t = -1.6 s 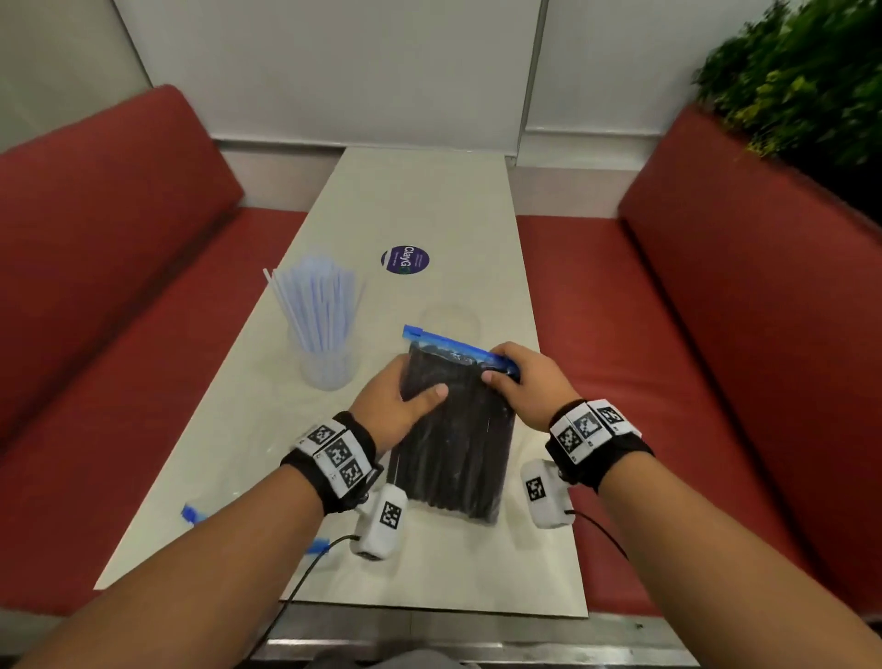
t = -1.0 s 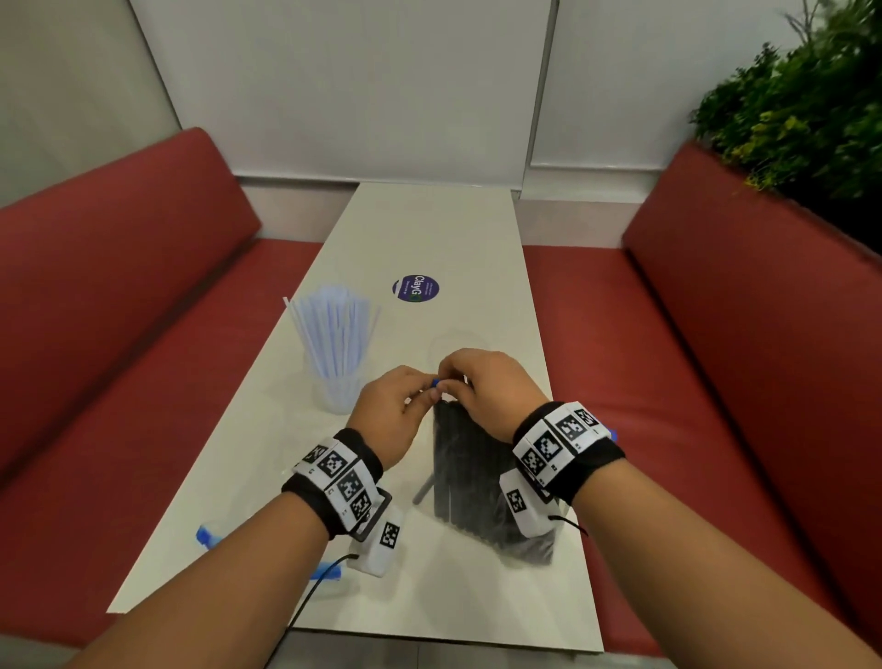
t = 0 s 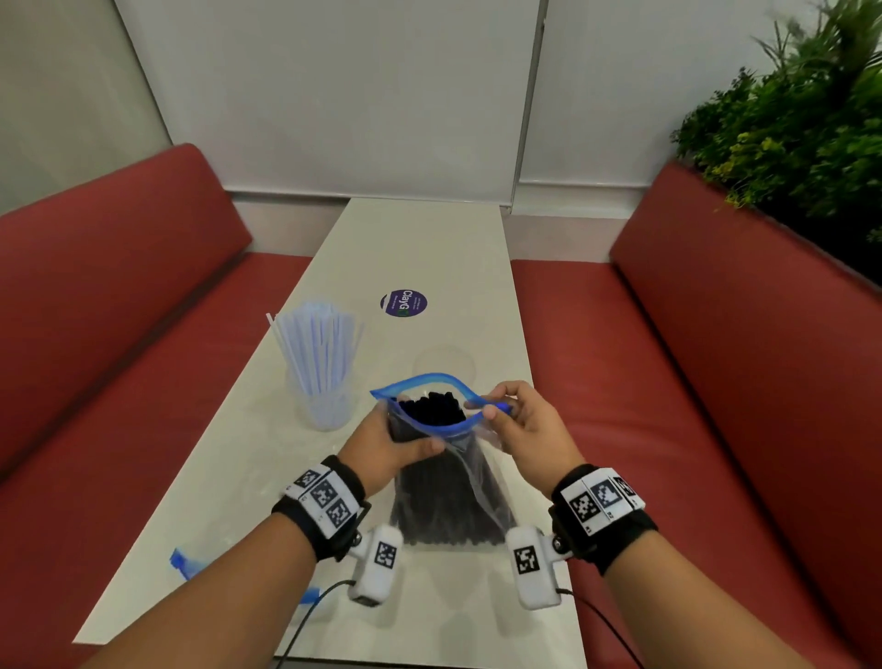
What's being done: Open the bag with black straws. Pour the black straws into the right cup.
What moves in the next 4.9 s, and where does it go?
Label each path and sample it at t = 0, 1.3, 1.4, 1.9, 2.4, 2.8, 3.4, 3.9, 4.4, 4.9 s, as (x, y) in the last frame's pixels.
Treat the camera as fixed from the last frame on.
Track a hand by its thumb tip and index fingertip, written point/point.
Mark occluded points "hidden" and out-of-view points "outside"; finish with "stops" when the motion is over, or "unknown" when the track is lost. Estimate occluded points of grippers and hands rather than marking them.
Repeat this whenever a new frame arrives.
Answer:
clear zip bag with blue seal: (446, 469) (477, 409) (473, 413) (479, 403) (448, 406) (421, 400) (433, 350) (441, 287) (441, 291) (446, 310)
bunch of black straws: (444, 472) (473, 402) (469, 405) (476, 384) (431, 392) (412, 390) (436, 365) (440, 293) (439, 303) (437, 325)
left hand: (442, 446)/(431, 406) (444, 372)/(425, 343) (459, 384)/(435, 357) (456, 402)/(440, 335) (455, 403)/(431, 365) (421, 392)/(420, 363) (415, 293)/(460, 321) (449, 343)/(446, 331) (455, 332)/(447, 336) (450, 347)/(441, 341)
right hand: (490, 411)/(492, 403) (466, 423)/(470, 384) (455, 420)/(461, 372) (467, 387)/(475, 352) (465, 379)/(452, 387) (469, 427)/(434, 368) (454, 369)/(442, 332) (446, 314)/(449, 312) (446, 304)/(450, 316) (449, 319)/(459, 346)

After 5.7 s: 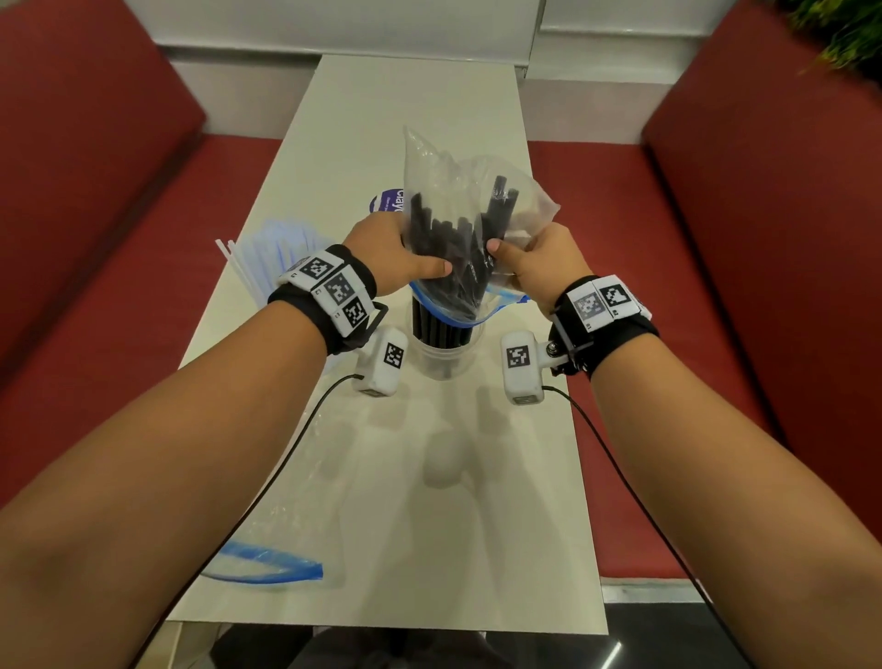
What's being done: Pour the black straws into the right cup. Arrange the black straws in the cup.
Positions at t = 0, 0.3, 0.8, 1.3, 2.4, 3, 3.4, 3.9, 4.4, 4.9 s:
clear zip bag with blue seal: (466, 232) (469, 221) (468, 200) (464, 209) (464, 152) (414, 428) (446, 442) stops
bunch of black straws: (449, 273) (448, 279) (447, 286) (447, 293) stops
left hand: (449, 267)/(440, 246) (444, 249)/(432, 231) (433, 223)/(419, 215) (424, 227)/(423, 221) (420, 151)/(422, 150) (358, 406)/(336, 352) (390, 370)/(352, 317) (455, 283)/(433, 261) (439, 279)/(415, 266) (419, 303)/(387, 252)
right hand: (484, 243)/(486, 236) (487, 229)/(489, 229) (502, 214)/(500, 220) (480, 223)/(484, 232) (505, 152)/(494, 164) (440, 402)/(459, 406) (461, 335)/(482, 331) (476, 273)/(480, 266) (470, 283)/(466, 282) (490, 327)/(502, 277)

